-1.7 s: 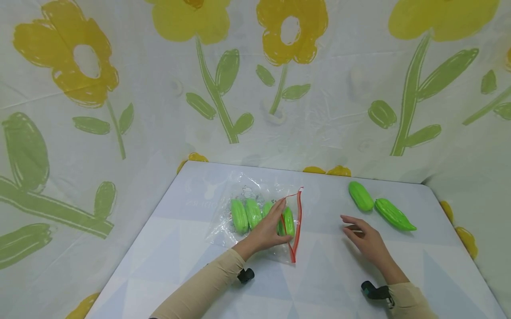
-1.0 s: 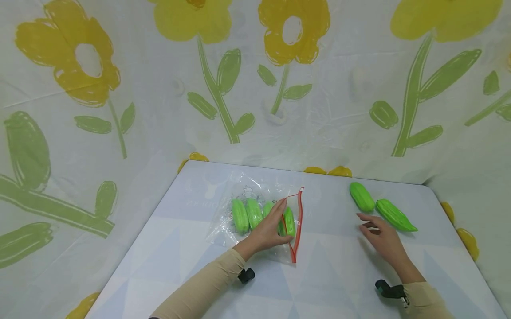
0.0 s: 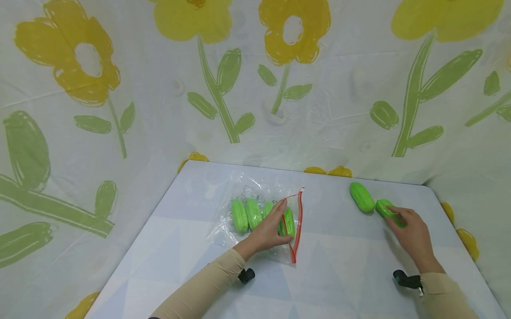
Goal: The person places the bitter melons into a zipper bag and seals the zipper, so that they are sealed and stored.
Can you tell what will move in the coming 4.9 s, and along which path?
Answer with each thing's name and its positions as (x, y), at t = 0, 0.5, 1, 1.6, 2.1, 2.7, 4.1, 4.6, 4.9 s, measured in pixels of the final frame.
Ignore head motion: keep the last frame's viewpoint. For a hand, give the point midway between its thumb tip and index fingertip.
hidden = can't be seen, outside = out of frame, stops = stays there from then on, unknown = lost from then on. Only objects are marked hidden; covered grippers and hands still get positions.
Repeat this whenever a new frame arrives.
green toy bitter melon: (392, 214) (393, 215) (394, 215) (394, 216) (394, 217) (392, 223) (368, 234) (359, 234) (352, 233)
right hand: (389, 215) (394, 213) (393, 215) (393, 216) (394, 219) (392, 224) (366, 236) (358, 237) (351, 236)

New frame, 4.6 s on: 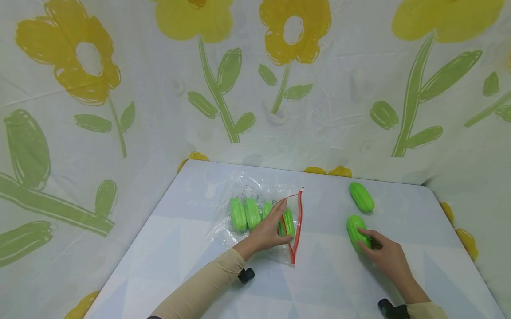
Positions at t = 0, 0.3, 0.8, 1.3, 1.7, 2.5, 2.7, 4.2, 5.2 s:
green toy bitter melon: (359, 234) (352, 233) (344, 233) (336, 232) (330, 232) (325, 231) (324, 231) (323, 230) (316, 228)
right hand: (358, 236) (351, 236) (343, 235) (335, 235) (329, 235) (323, 235) (323, 235) (322, 233) (316, 233)

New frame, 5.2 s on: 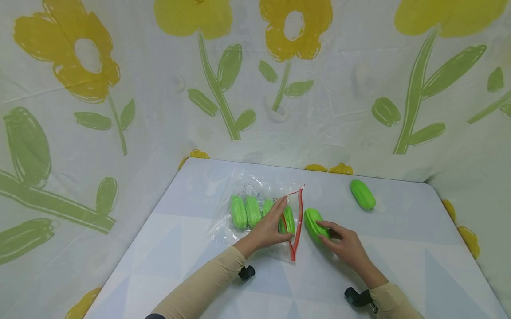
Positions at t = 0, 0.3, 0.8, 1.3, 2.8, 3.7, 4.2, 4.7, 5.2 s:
green toy bitter melon: (317, 226) (314, 225) (308, 223) (304, 221) (296, 223) (294, 223) (291, 226) stops
right hand: (317, 231) (313, 231) (307, 228) (303, 226) (296, 227) (294, 224) (292, 228) stops

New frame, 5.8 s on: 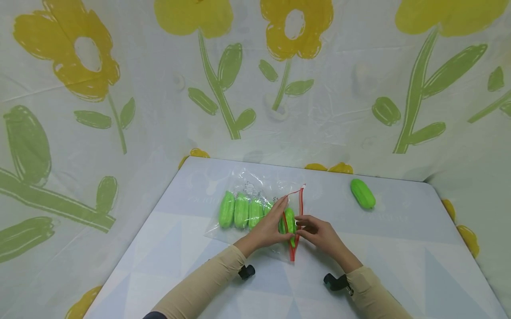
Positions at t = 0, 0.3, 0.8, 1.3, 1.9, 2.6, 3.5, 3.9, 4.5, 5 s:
green toy bitter melon: (363, 194) (363, 194) (363, 194) (363, 194) (363, 194) (362, 194) (362, 197) (358, 203) (351, 214) (344, 222)
right hand: (294, 227) (299, 226) (313, 224) (334, 216) (358, 201) (367, 196) (365, 200) (361, 207) (354, 219) (348, 228)

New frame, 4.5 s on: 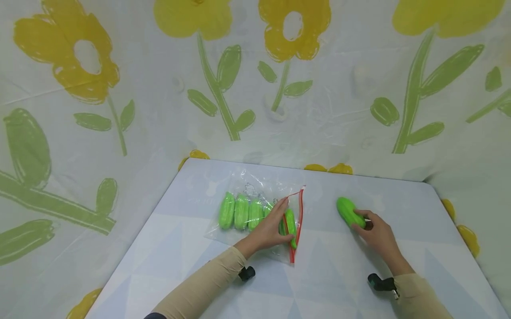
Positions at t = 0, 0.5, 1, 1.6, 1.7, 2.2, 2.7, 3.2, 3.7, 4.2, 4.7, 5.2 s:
green toy bitter melon: (350, 214) (344, 222) (339, 228) (336, 230) (336, 230) (335, 229) (329, 227) (319, 227) (312, 232) (311, 236) (310, 224) (307, 215)
right hand: (354, 219) (348, 227) (343, 234) (341, 237) (341, 237) (340, 236) (334, 233) (324, 235) (317, 239) (316, 242) (315, 231) (311, 222)

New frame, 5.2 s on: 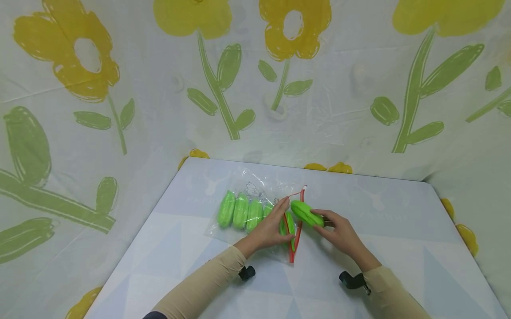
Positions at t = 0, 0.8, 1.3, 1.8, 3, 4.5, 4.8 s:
green toy bitter melon: (307, 214) (297, 209) (292, 207) (292, 207) (280, 204) stops
right hand: (311, 221) (302, 214) (301, 212) (305, 214) (296, 214) (305, 227) (300, 231)

